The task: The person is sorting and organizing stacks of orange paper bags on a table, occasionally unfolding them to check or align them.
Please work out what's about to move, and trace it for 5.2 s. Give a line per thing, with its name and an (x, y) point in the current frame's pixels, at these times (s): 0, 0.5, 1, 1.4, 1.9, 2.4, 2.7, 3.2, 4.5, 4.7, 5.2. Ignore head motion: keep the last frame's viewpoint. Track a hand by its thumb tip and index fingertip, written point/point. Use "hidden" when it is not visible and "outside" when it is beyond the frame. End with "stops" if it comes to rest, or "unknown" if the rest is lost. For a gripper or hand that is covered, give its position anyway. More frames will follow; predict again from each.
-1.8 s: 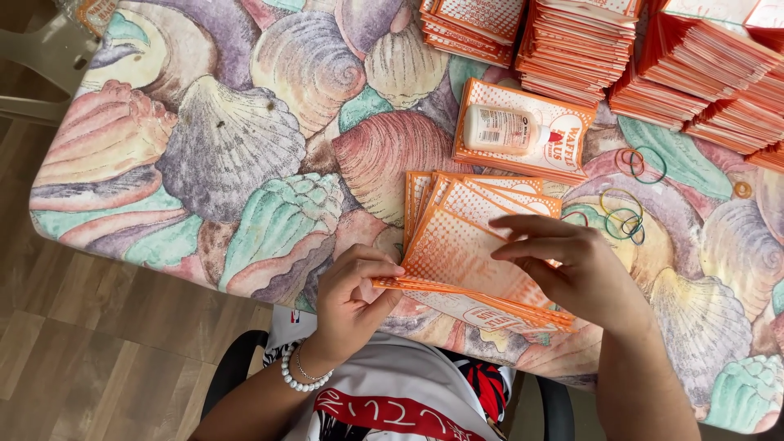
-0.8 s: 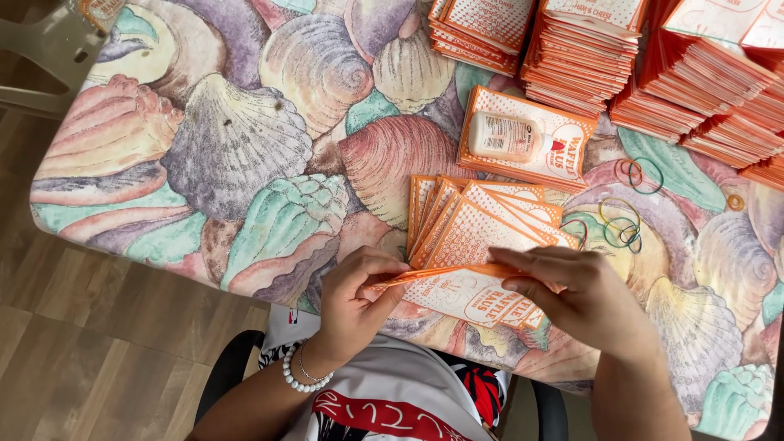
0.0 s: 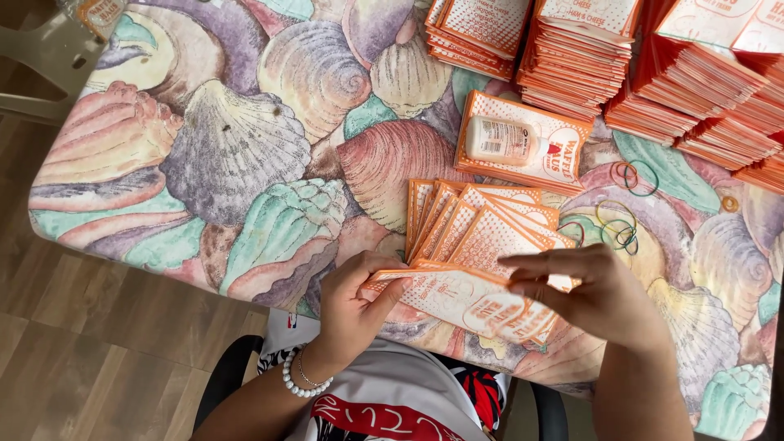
stack of orange paper bags: (484, 227) (504, 264) (515, 269) (494, 237) (484, 234) (488, 238) (487, 242) (488, 274) (487, 251) (490, 251) (491, 243)
left hand: (405, 276)/(403, 269) (473, 256)/(449, 235) (458, 254)/(454, 209) (420, 233)/(427, 170) (417, 247)/(429, 195) (433, 250)/(441, 204) (438, 255)/(445, 211) (453, 295)/(457, 228) (441, 291)/(469, 222) (494, 295)/(492, 210) (474, 293)/(467, 200)
right hand: (518, 284)/(505, 257) (505, 318)/(587, 284) (511, 306)/(596, 273) (540, 254)/(606, 201) (516, 269)/(571, 208) (537, 273)/(601, 231) (486, 266)/(462, 211) (512, 242)/(484, 202) (447, 271)/(467, 212) (449, 271)/(465, 213) (455, 267)/(470, 210)

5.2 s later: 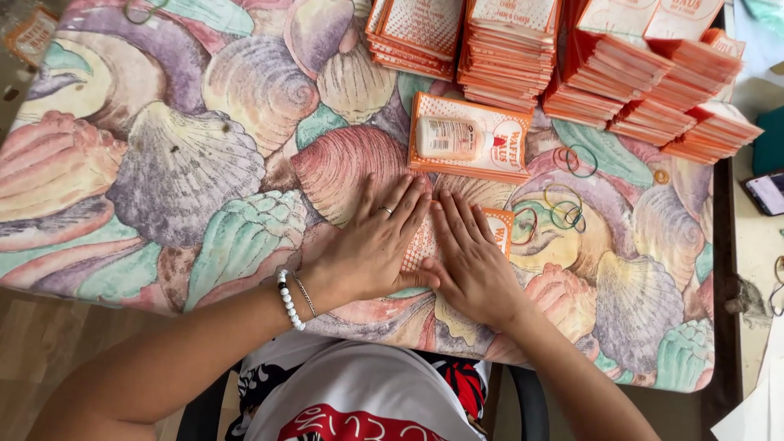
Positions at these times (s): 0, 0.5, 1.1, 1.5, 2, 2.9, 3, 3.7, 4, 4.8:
stack of orange paper bags: (453, 236) (457, 244) (447, 242) (448, 243) (457, 215) (451, 249) (449, 252) (439, 260) (444, 244) (448, 250)
pair of orange paper bag sheets: hidden hidden outside outside (406, 16) (263, 185) (271, 204) (274, 223) (247, 209) (247, 227)
left hand: (442, 286)/(427, 198) (433, 314)/(442, 207) (406, 38)/(403, 42) (396, 52)/(396, 46) outside (191, 187)/(188, 178) (197, 200)/(194, 193) (205, 216)/(203, 209) (180, 210)/(173, 200) (178, 229)/(169, 214)
right hand: (422, 263)/(431, 207) (459, 299)/(466, 206) (516, 207)/(524, 187) (470, 305)/(461, 192) (466, 267)/(453, 173) (450, 296)/(435, 186) (449, 296)/(431, 189) (431, 302)/(421, 192) (439, 277)/(432, 172) (436, 276)/(447, 165)

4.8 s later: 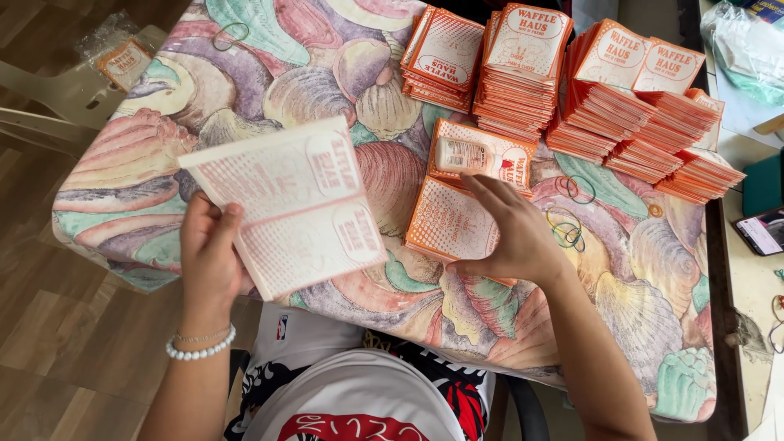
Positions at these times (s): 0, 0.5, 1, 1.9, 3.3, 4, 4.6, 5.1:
pair of orange paper bag sheets: (292, 208) (406, 264) (402, 267) (420, 296) (433, 317) stops
orange Waffle Haus paper bag: (446, 49) (446, 49) (446, 49) (446, 49) (446, 49) (452, 57) (430, 220) (445, 310)
left hand: (238, 201)/(231, 189) (343, 246)/(351, 232) (317, 237)/(320, 242) (362, 268)/(372, 274) (381, 237)/(403, 238) (404, 58)/(412, 61) (365, 213)/(332, 194) (464, 399)/(459, 367)
right hand: (448, 271)/(463, 175) (465, 259)/(471, 258) (493, 274)/(499, 280) (476, 294)/(485, 300) (495, 341)/(503, 312) (515, 320)/(514, 307) (427, 310)/(513, 290) outside/(511, 335)

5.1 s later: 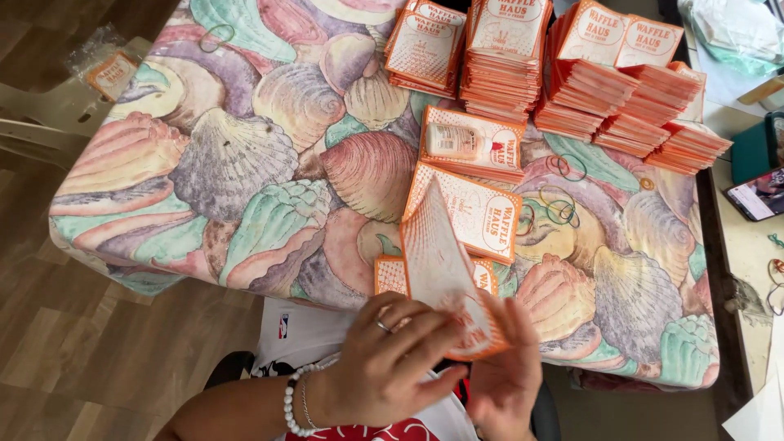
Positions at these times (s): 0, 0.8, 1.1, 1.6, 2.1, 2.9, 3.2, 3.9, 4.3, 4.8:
pair of orange paper bag sheets: (392, 274) (416, 300) (436, 294) (445, 329) (445, 329) (445, 329) hidden hidden hidden hidden
orange Waffle Haus paper bag: (443, 276) (495, 291) (549, 270) (451, 283) (445, 295) (445, 295) (445, 295) (445, 295) hidden hidden
orange Waffle Haus paper bag: (425, 43) (425, 43) (425, 43) (425, 43) (425, 43) (423, 80) (455, 247) (453, 305) (450, 304) (464, 300)
left hand: (468, 363)/(460, 331) (397, 343)/(387, 279) (398, 333)/(397, 267) (397, 327)/(406, 233) (414, 240)/(405, 163) (367, 89)/(346, 74) (379, 185)/(361, 165) (412, 292)/(389, 249) (409, 296)/(402, 264) (419, 288)/(414, 261)
right hand: (474, 406)/(511, 302) (553, 299)/(579, 267) (601, 302)/(633, 276) (514, 309)/(498, 315) (519, 302)/(515, 296) (555, 260)/(549, 241) (501, 226)/(540, 176) (523, 298)/(496, 294) (479, 314)/(525, 257) (476, 312)/(527, 258)

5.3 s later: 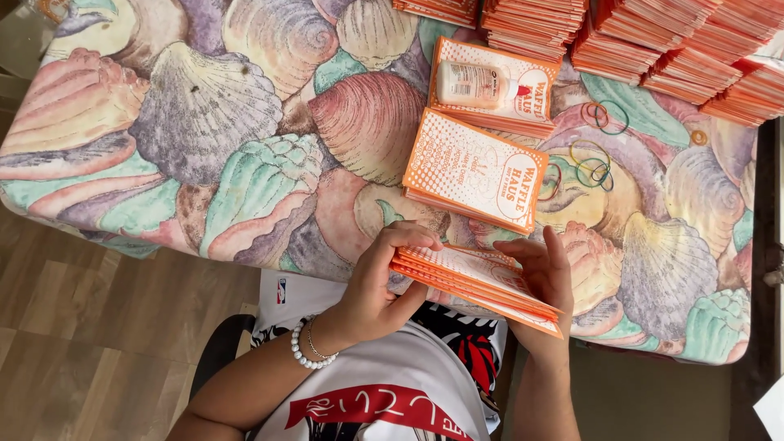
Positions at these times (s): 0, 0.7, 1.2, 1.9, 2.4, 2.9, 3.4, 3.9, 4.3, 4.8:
stack of orange paper bags: (475, 170) (475, 170) (481, 172) (480, 193) (483, 214) (483, 219) (462, 224) (468, 224) (457, 220) (455, 218)
orange Waffle Haus paper bag: (475, 284) (466, 257) (475, 159) (476, 180) hidden hidden hidden hidden hidden hidden
left hand: (427, 272)/(428, 245) (435, 248)/(430, 241) (447, 150)/(417, 103) (439, 179)/(439, 135) (420, 227)/(427, 175) (422, 233)/(427, 196) (422, 229)/(419, 210) (408, 264)/(431, 204) (409, 260)/(405, 219) (408, 262)/(407, 216)
right hand: (484, 289)/(551, 230) (512, 251)/(501, 231) (499, 154)/(487, 127) (490, 183)/(481, 140) (529, 243)/(614, 160) (511, 264)/(584, 192) (481, 222)/(480, 206) (454, 186)/(444, 173) (448, 266)/(436, 177) (451, 266)/(432, 177)

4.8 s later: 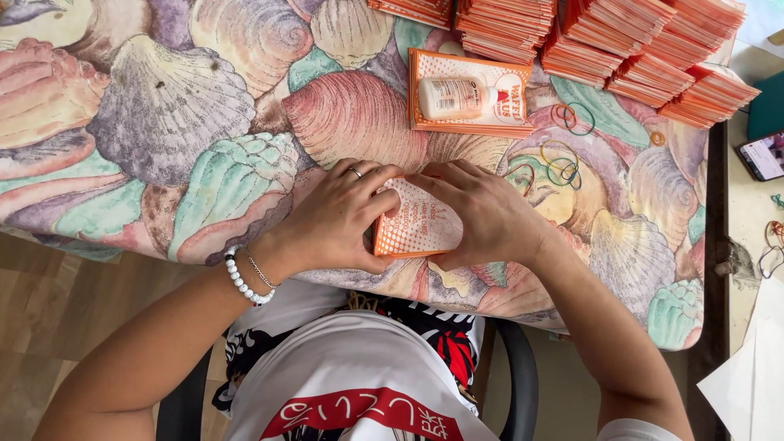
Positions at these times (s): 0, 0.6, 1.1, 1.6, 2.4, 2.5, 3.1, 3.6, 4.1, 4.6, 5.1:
left hand: (388, 263)/(386, 217) (391, 271)/(384, 217) (428, 238)/(416, 187) (393, 257)/(392, 220) (393, 251)/(388, 221) (397, 261)/(390, 220) (426, 241)/(417, 189) (420, 266)/(405, 202) (388, 258)/(411, 200) (398, 263)/(419, 194) (441, 264)/(430, 183)
right hand: (431, 266)/(410, 178) (409, 234)/(401, 184) (420, 256)/(407, 207) (437, 257)/(411, 186) (436, 252)/(414, 181) (435, 254)/(414, 183) (427, 262)/(413, 186) (461, 261)/(440, 182) (472, 272)/(450, 157) (454, 265)/(440, 154) (415, 235)/(418, 178)

